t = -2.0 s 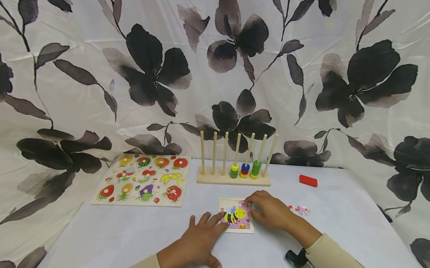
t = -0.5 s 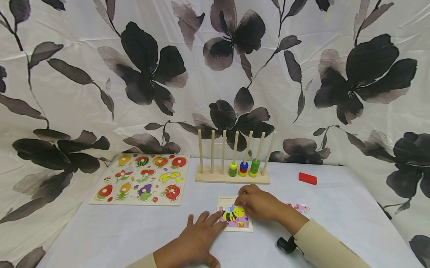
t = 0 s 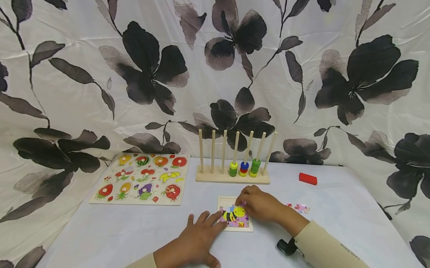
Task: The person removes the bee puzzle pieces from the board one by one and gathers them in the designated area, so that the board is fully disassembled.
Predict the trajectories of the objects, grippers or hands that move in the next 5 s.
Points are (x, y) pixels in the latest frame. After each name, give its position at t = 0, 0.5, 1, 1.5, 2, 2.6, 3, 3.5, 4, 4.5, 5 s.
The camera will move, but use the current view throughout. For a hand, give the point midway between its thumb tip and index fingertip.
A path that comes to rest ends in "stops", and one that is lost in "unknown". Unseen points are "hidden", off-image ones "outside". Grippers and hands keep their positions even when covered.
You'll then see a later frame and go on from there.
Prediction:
pink puzzle piece with yellow tab: (242, 205) (242, 205) (245, 203) (254, 203) (264, 204) (276, 203) (285, 204) (293, 205) (300, 205) (308, 207) (313, 208)
right hand: (233, 205) (234, 205) (237, 202) (246, 203) (255, 203) (268, 202) (276, 203) (285, 203) (291, 203) (299, 206) (305, 206)

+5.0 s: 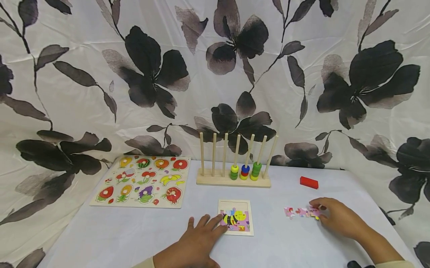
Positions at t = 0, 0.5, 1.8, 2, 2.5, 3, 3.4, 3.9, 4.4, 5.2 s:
right hand: (306, 211) (308, 212) (272, 206) (262, 207) (238, 211) (228, 212) (223, 214) stops

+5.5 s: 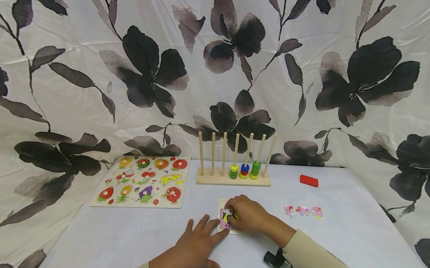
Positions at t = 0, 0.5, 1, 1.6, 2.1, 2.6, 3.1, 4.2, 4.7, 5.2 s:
pink puzzle piece with bee tail: (225, 214) (230, 211) (242, 213) (256, 215) (267, 216) (277, 218) (285, 221) (294, 225) stops
right hand: (222, 213) (227, 210) (238, 212) (252, 214) (263, 214) (273, 216) (281, 219) (289, 224) stops

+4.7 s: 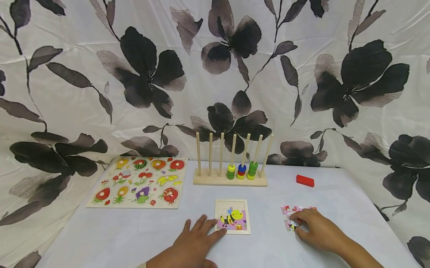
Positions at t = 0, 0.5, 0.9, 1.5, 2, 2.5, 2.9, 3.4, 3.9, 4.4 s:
right hand: (286, 225) (286, 225) (284, 222) (263, 214) (248, 214) (238, 213) (231, 213) (226, 214) stops

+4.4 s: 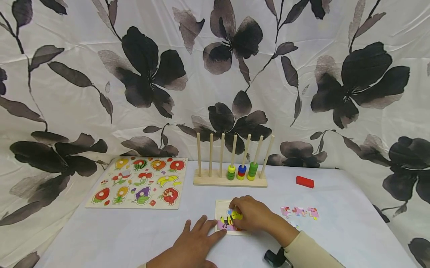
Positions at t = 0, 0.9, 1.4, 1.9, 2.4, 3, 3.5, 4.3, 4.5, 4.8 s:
blue and yellow striped puzzle piece: (231, 215) (233, 212) (240, 213) (253, 216) (266, 217) (278, 218) (289, 218) (304, 226) stops
right hand: (226, 215) (227, 212) (234, 212) (248, 215) (260, 216) (274, 217) (284, 219) (298, 227) stops

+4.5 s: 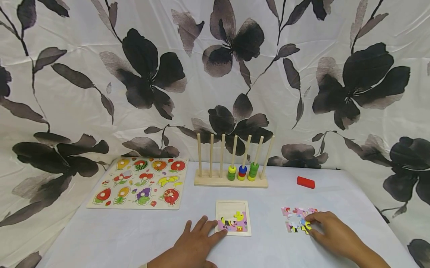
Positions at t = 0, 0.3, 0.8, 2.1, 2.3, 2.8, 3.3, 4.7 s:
right hand: (300, 226) (300, 227) (300, 227) (271, 216) (265, 215) (254, 215) (244, 215) (235, 217)

